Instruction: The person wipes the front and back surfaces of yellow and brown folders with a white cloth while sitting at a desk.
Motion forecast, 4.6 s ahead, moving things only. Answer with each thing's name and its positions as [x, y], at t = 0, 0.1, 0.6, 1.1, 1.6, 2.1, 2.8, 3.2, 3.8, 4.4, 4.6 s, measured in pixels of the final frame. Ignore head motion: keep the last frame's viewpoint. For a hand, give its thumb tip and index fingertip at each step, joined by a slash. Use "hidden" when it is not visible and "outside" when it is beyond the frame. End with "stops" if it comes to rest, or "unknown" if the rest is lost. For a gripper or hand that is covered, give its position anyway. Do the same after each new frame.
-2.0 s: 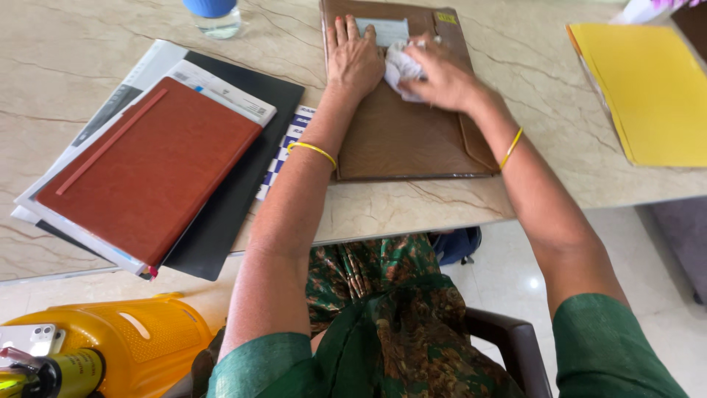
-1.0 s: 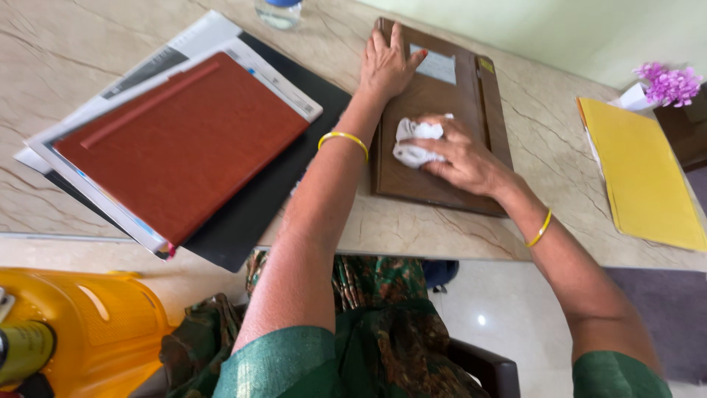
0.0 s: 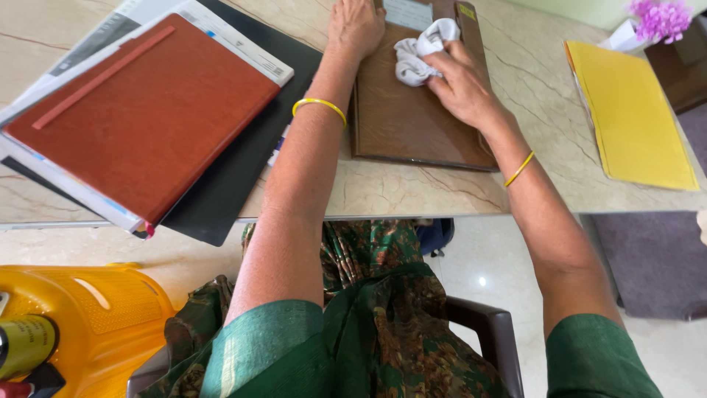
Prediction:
white cloth: [422, 53] [393, 59] [453, 104] [473, 67] [475, 0] [489, 118] [416, 31] [371, 61] [396, 52] [425, 14] [429, 51]
left hand: [383, 11]/outside [381, 9]/outside [381, 2]/outside [407, 34]/[406, 16] [414, 39]/[410, 15] [412, 37]/[408, 17] outside outside outside outside unknown
right hand: [426, 78]/[418, 56] [393, 96]/[387, 63] [447, 135]/[451, 116] [471, 81]/[479, 65] [466, 22]/[464, 12] [479, 147]/[475, 133] [409, 20]/[411, 4] [371, 81]/[360, 64] [394, 74]/[387, 50] [422, 29]/[428, 16] [432, 78]/[434, 62]

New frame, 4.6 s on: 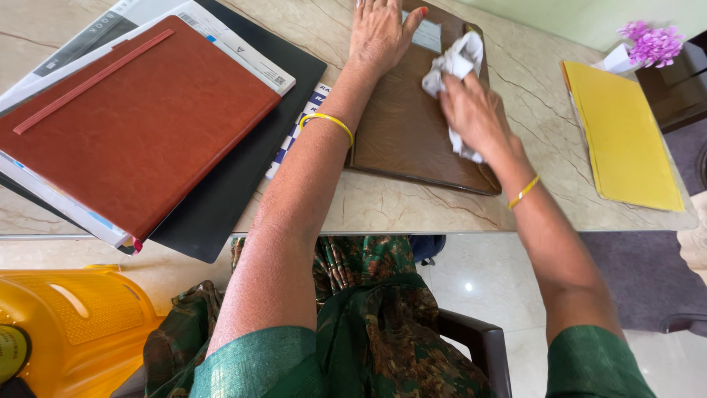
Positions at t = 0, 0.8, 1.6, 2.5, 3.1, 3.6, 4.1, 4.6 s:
brown folder: [422, 97] [422, 97] [426, 92] [428, 85] [526, 81] [539, 86] [534, 84] [482, 89]
white cloth: [456, 75] [498, 53] [576, 81] stops
right hand: [444, 94]/[446, 78] [472, 52]/[474, 37] [471, 64]/[481, 51] [444, 84]/[444, 50] [523, 123]/[548, 116] [574, 96]/[603, 83] [572, 110]/[586, 95] [513, 126]/[514, 112]

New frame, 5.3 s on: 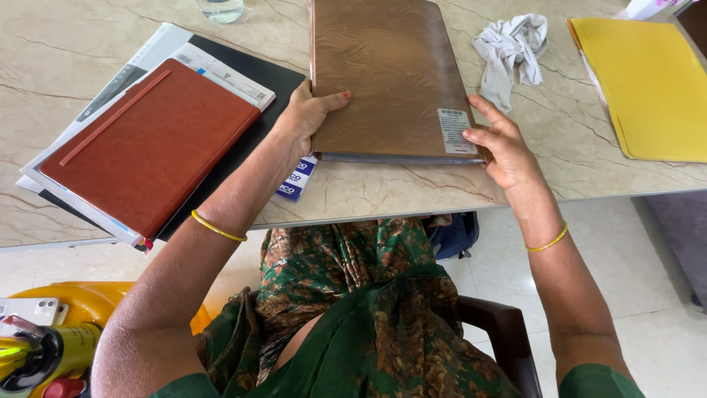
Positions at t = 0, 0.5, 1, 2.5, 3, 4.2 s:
brown folder: [389, 77] [409, 87] [410, 84] [415, 100] stops
white cloth: [510, 53] [510, 53] [510, 53] [397, 82] [404, 83] [432, 6]
left hand: [348, 91]/[337, 82] [376, 120]/[334, 82] [381, 129]/[340, 76] [407, 133]/[376, 67] [386, 82]/[357, 54] [388, 83]/[345, 40]
right hand: [471, 128]/[469, 98] [479, 144]/[484, 112] [481, 141]/[491, 114] [409, 146]/[388, 112] [405, 137]/[396, 92] [423, 34]/[433, 10]

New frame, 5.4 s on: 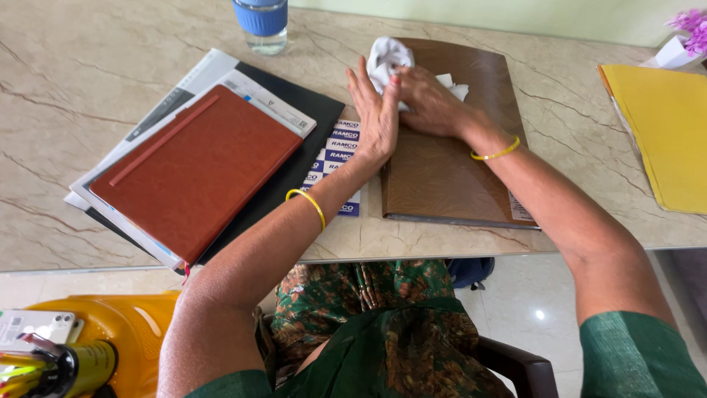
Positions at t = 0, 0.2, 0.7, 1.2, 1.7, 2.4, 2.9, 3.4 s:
white cloth: [395, 69] [395, 81] [421, 172] [459, 135] [489, 106] [455, 90] [423, 53] [447, 98]
left hand: [398, 81]/[363, 58] [386, 76]/[357, 52] [417, 86]/[395, 57] [433, 135]/[428, 103] [424, 139]/[427, 111] [432, 139]/[422, 83] [431, 138]/[416, 81] [420, 134]/[406, 89]
right hand: [396, 117]/[380, 93] [388, 116]/[382, 95] [422, 211]/[402, 179] [465, 189]/[470, 175] [470, 114]/[485, 98] [441, 106]/[443, 86] [411, 56]/[408, 49] [444, 115]/[437, 80]

